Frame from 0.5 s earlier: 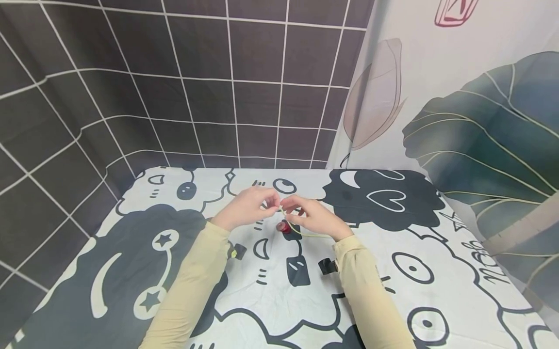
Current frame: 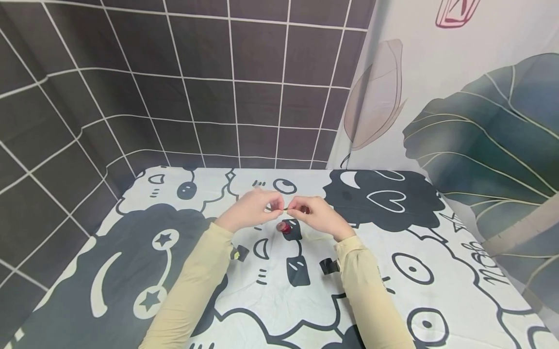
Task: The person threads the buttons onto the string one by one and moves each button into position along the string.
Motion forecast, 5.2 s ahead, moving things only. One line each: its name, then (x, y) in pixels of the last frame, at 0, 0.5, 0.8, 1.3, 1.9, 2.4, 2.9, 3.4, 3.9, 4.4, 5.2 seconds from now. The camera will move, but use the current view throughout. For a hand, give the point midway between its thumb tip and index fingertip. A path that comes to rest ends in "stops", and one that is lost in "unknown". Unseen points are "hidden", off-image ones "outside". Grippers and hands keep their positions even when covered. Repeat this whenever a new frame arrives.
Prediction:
pale pinkish-tan button: (281, 226) (281, 226) (282, 226) (280, 225) (274, 214) (285, 213) (287, 213) stops
left hand: (284, 212) (287, 226) (289, 233) (286, 231) (283, 221) (288, 215) (291, 216) stops

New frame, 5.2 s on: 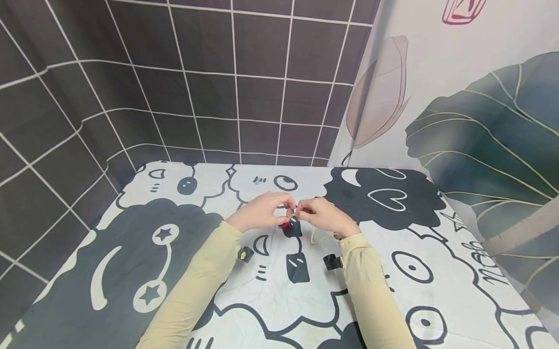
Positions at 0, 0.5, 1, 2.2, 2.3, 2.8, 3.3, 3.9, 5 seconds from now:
thin yellow string: (312, 238) (311, 238) (307, 234) (305, 231) (306, 230) (305, 222) (308, 211) stops
pale pinkish-tan button: (291, 212) (291, 213) (292, 211) (294, 208) (295, 208) (303, 211) (315, 215) (326, 220) (335, 231)
left hand: (294, 215) (297, 214) (294, 213) (293, 211) (292, 211) (286, 206) (281, 203) (276, 200) (273, 198)
right hand: (302, 218) (299, 216) (298, 211) (299, 208) (299, 208) (306, 212) (320, 216) (332, 222) (345, 233)

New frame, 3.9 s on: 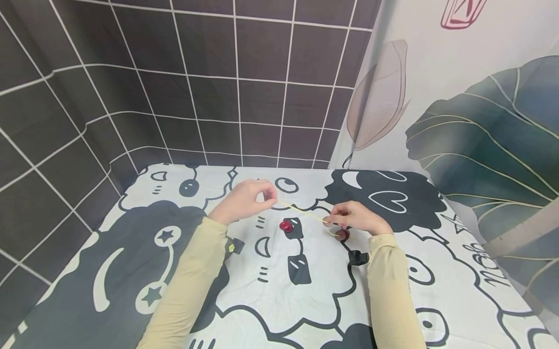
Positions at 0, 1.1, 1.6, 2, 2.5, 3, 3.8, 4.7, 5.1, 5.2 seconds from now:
thin yellow string: (307, 213) (306, 215) (304, 226) (304, 229) (302, 230) (304, 234) (312, 234) stops
pale pinkish-tan button: (328, 221) (337, 232) stops
left hand: (277, 201) (275, 199) (278, 203) (279, 205) (281, 207) (289, 214) (294, 216) (293, 232) stops
right hand: (333, 224) (346, 234) (348, 228) (333, 217) (304, 211) (292, 216) (300, 218) (304, 221) stops

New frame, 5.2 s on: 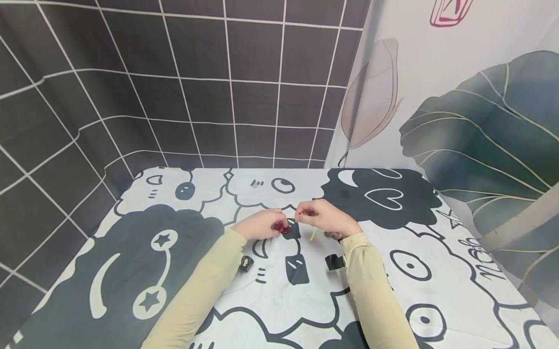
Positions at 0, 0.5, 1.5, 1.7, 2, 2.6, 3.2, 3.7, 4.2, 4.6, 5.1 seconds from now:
thin yellow string: (312, 236) (315, 234) (314, 227) (314, 227) (314, 228) (311, 228) (311, 227) (310, 221) (300, 203) (303, 210) (302, 212)
bright red button: (279, 226) (275, 213) (285, 208) (286, 208) (287, 209) (289, 205) (293, 204) (295, 200) (309, 203) (323, 220) (328, 229)
left hand: (285, 232) (283, 216) (290, 210) (290, 211) (292, 212) (293, 208) (293, 210) (286, 203) (282, 202) stops
right hand: (301, 221) (302, 220) (299, 213) (297, 213) (297, 214) (296, 211) (297, 209) (303, 203) (318, 205) (332, 220) (336, 228)

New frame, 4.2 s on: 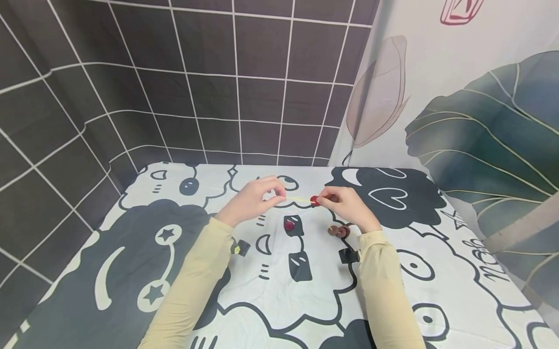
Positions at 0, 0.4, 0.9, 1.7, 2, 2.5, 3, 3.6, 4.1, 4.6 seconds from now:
thin yellow string: (306, 201) (308, 208) (307, 210) (303, 227) (303, 227) (311, 229) (312, 229) stops
bright red button: (314, 201) (327, 218) (332, 227) stops
dark maroon button: (289, 226) (289, 226) (289, 226) (289, 226) (289, 226) (289, 226) (288, 227) (284, 226) (285, 219) (284, 213)
left hand: (287, 199) (284, 195) (286, 196) (294, 204) (294, 203) (297, 212) (296, 236) (290, 234) (291, 226) (291, 217)
right hand: (322, 203) (336, 219) (340, 227) (293, 199) (295, 202) (304, 207) (305, 212) (306, 214) (306, 216) (305, 221)

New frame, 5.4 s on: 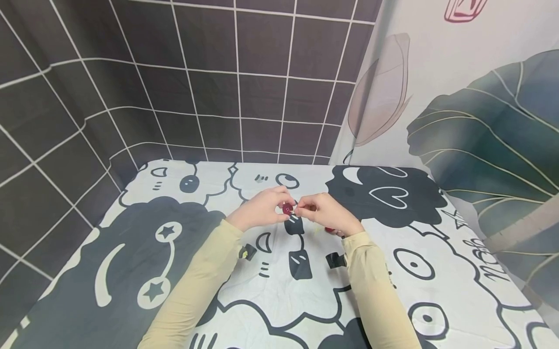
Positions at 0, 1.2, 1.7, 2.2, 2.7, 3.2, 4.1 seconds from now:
thin yellow string: (314, 229) (312, 226) (311, 225) (311, 224) (304, 205) (298, 207) (297, 223)
dark maroon button: (287, 208) (292, 205) (298, 202) (301, 202) (316, 209) (320, 220) (321, 228)
left hand: (294, 212) (301, 206) (298, 205) (294, 203) (284, 200) (271, 204) (259, 214)
right hand: (300, 215) (298, 210) (302, 207) (308, 204) (322, 209) (328, 221) (339, 217)

